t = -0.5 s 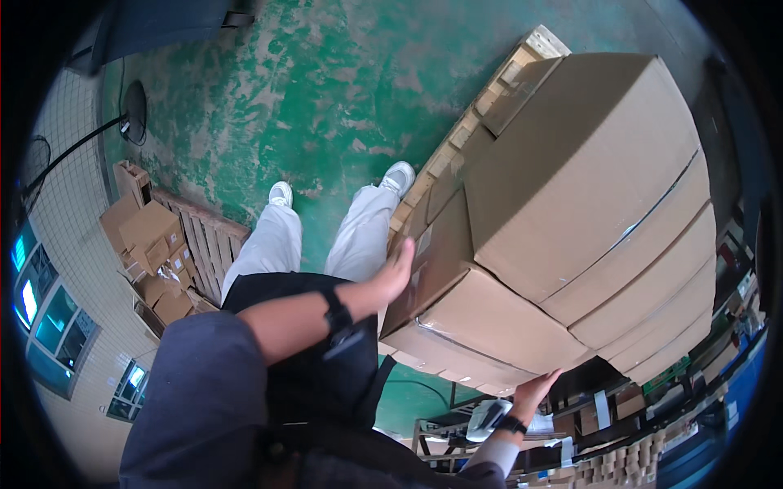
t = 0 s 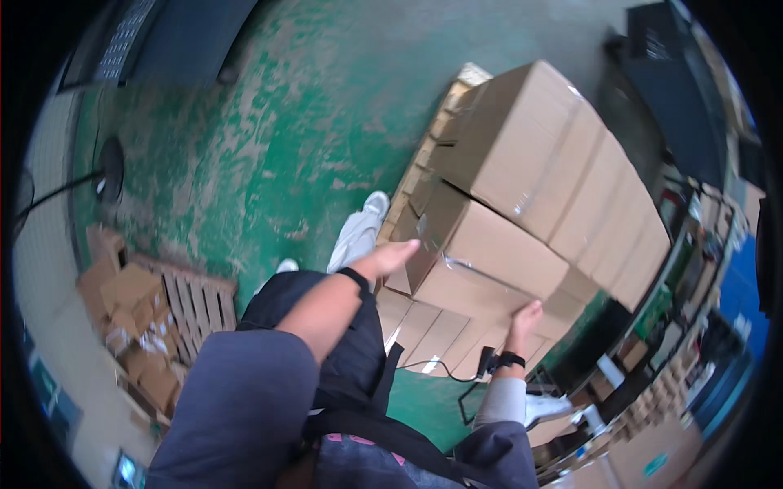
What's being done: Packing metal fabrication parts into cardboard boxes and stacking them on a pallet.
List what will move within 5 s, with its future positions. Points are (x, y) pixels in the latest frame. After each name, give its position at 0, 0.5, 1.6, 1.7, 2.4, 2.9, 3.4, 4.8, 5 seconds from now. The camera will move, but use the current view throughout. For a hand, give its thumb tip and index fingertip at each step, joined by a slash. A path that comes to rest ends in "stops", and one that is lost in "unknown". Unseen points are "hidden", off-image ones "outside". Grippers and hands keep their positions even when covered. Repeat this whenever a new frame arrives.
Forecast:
foldable cardboard carton: hidden (543, 430) (543, 430) (543, 430) (543, 430) (548, 453) (558, 482) (561, 462) (564, 460)
left hand: (417, 244)/(414, 248) (188, 322)/(187, 321) (483, 386)/(483, 382) (498, 393)/(497, 387) (573, 419)/(573, 410) (589, 401)/(588, 403) (591, 471)/(579, 471) (581, 452)/(573, 457) (578, 449)/(573, 451)
right hand: (535, 301)/(534, 303) (334, 394)/(339, 386) (460, 445)/(455, 440) (467, 445)/(462, 440) (511, 429)/(508, 424) (514, 455)/(509, 453) (521, 485)/(514, 487) (571, 459)/(562, 465) (567, 458)/(561, 461)

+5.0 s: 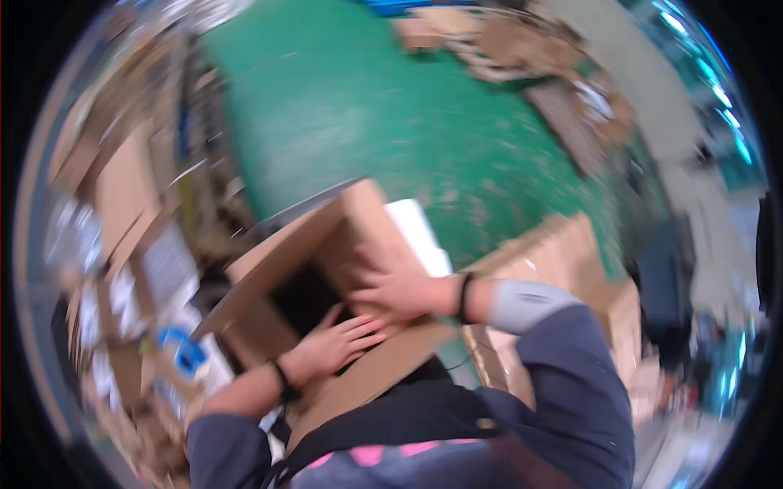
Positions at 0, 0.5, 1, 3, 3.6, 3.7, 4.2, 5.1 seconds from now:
blue tape dispenser: (184, 351) (184, 351) (184, 351) (294, 343) (247, 366) (242, 365) (298, 333) (253, 331)
foldable cardboard carton: (330, 312) (320, 330) (304, 323) (284, 323) (286, 341) (291, 328) (306, 326) (284, 275)
left hand: (362, 357)/(380, 342) (341, 422)/(334, 385) (242, 349)/(214, 342) (277, 334)/(285, 334) (218, 338)/(213, 312) (219, 334)/(212, 310) (252, 317)/(247, 292) (211, 388)/(229, 359)
right hand: (389, 322)/(361, 303) (365, 300)/(339, 267) (364, 268)/(360, 222) (338, 331)/(282, 310) (270, 375)/(231, 332) (268, 377)/(228, 331) (311, 320)/(332, 310) (408, 264)/(415, 246)

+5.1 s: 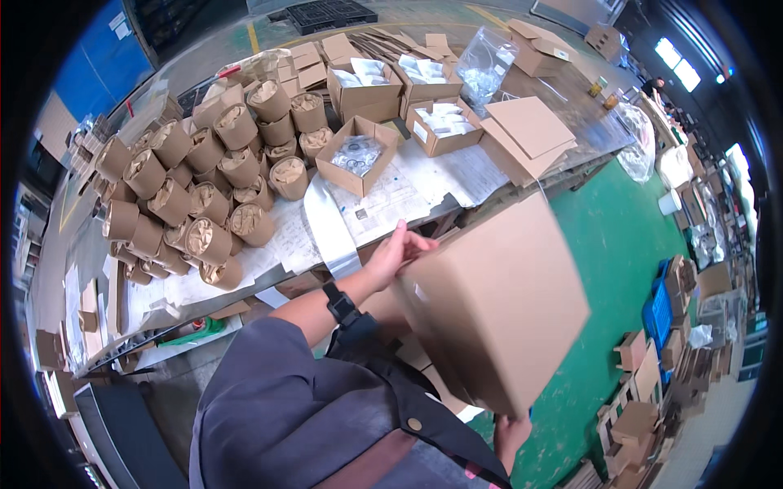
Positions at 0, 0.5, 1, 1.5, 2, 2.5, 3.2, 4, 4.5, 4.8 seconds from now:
blue tape dispenser: (527, 314) (563, 298) (400, 193) stops
foldable cardboard carton: (495, 306) (474, 315) (447, 315) stops
flat cardboard liner sheet: (531, 127) (531, 127) (531, 127) (527, 121) (506, 108) (516, 118) (472, 351) (430, 310) hidden hidden
cardboard grid divider: hidden (311, 58) (311, 58) (316, 71) (290, 56) (428, 203) (370, 282) (443, 213) (505, 332) (426, 329)
left hand: (404, 220)/(429, 247) (420, 292)/(436, 258) (357, 68)/(363, 77) (320, 69)/(307, 74) (291, 45)/(288, 49) (368, 164)/(398, 164) (370, 282)/(393, 295) (423, 218)/(442, 202) (476, 323)/(504, 304) (444, 289)/(428, 296)
right hand: (501, 405)/(510, 407) (563, 323)/(555, 309) (412, 169)/(416, 166) (517, 174)/(533, 158) (497, 164)/(508, 151) (503, 144)/(506, 145) (513, 421)/(508, 417) (426, 335)/(430, 333) (492, 330)/(520, 315) (439, 349)/(422, 360)

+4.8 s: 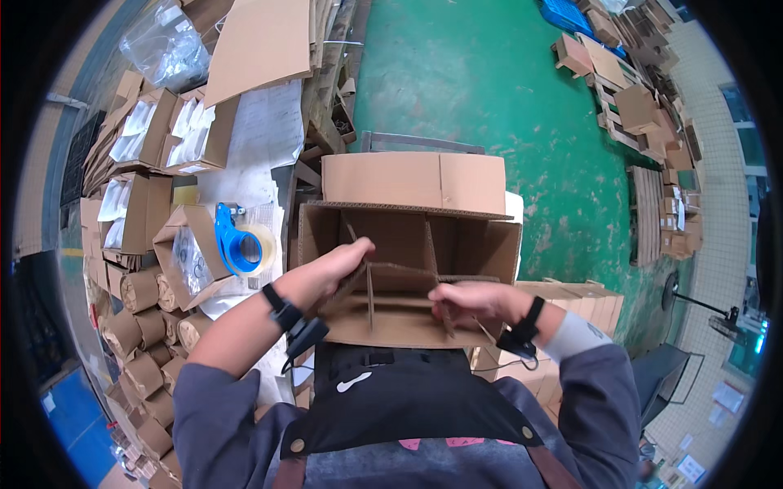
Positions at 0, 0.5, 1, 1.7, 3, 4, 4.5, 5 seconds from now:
cardboard grid divider: (401, 279) (380, 269) hidden hidden hidden hidden hidden hidden
paper-wrapped cylindrical part: hidden hidden (221, 405) (248, 397) (274, 458) (345, 325) (402, 276) hidden
paper-wrapped cylindrical part: (196, 336) (196, 336) (196, 336) (202, 323) (219, 325) (322, 255) (346, 240) (346, 240)
paper-wrapped cylindrical part: hidden hidden hidden hidden (236, 447) (320, 317) (345, 281) (345, 281)
paper-wrapped cylindrical part: hidden hidden (237, 437) (237, 437) (247, 425) (369, 240) (395, 235) (378, 225)
left hand: (369, 242)/(369, 255) (316, 283)/(318, 257) (247, 381)/(223, 389) (277, 377)/(251, 360) (286, 450)/(256, 438) (370, 312)/(352, 271) (414, 284)/(415, 260) (250, 269)/(244, 261)
right hand: (429, 294)/(429, 306) (395, 269)/(385, 229) (388, 269)/(382, 237) (211, 337)/(168, 326) (263, 442)/(221, 368) (426, 293)/(418, 284) (433, 287)/(431, 285) (360, 348)/(340, 335)

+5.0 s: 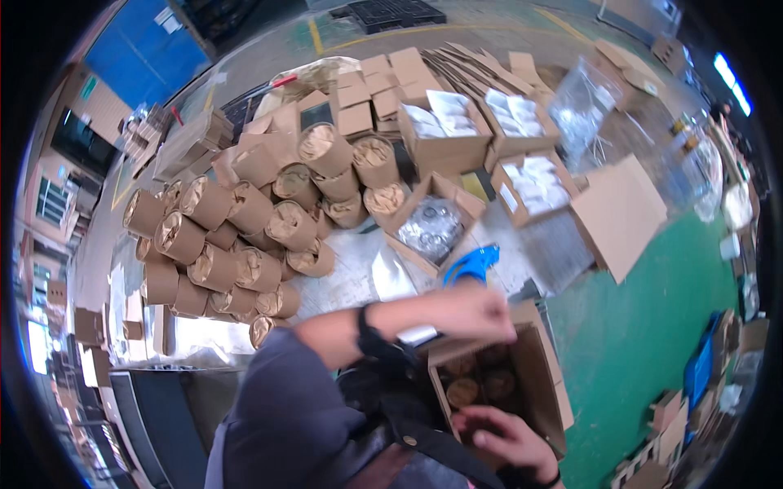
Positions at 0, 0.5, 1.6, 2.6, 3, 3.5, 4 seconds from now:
blue tape dispenser: (471, 268) (471, 268) (471, 268) (476, 278) (479, 274) (452, 261) (428, 180)
paper-wrapped cylindrical part: (324, 149) (327, 159) (480, 437) hidden hidden hidden hidden
paper-wrapped cylindrical part: (374, 160) (387, 166) (548, 432) hidden hidden hidden hidden
small box of bagged metal rings: (432, 225) (432, 225) (432, 225) (407, 247) (398, 255) stops
small box of white packets: (535, 187) (535, 187) (535, 187) (535, 187) (543, 188) (535, 216) (485, 256)
left hand: (496, 328)/(487, 311) (333, 178)/(318, 135) (476, 452)/(499, 439) (387, 305)/(389, 289) (420, 316)/(431, 297) (446, 324)/(447, 300) (433, 227)/(433, 201)
right hand: (479, 441)/(467, 417) (379, 190)/(382, 138) (554, 467)/(565, 457) (450, 322)/(457, 313) (525, 217)/(530, 213) (513, 253)/(520, 253) (509, 239)/(521, 228)

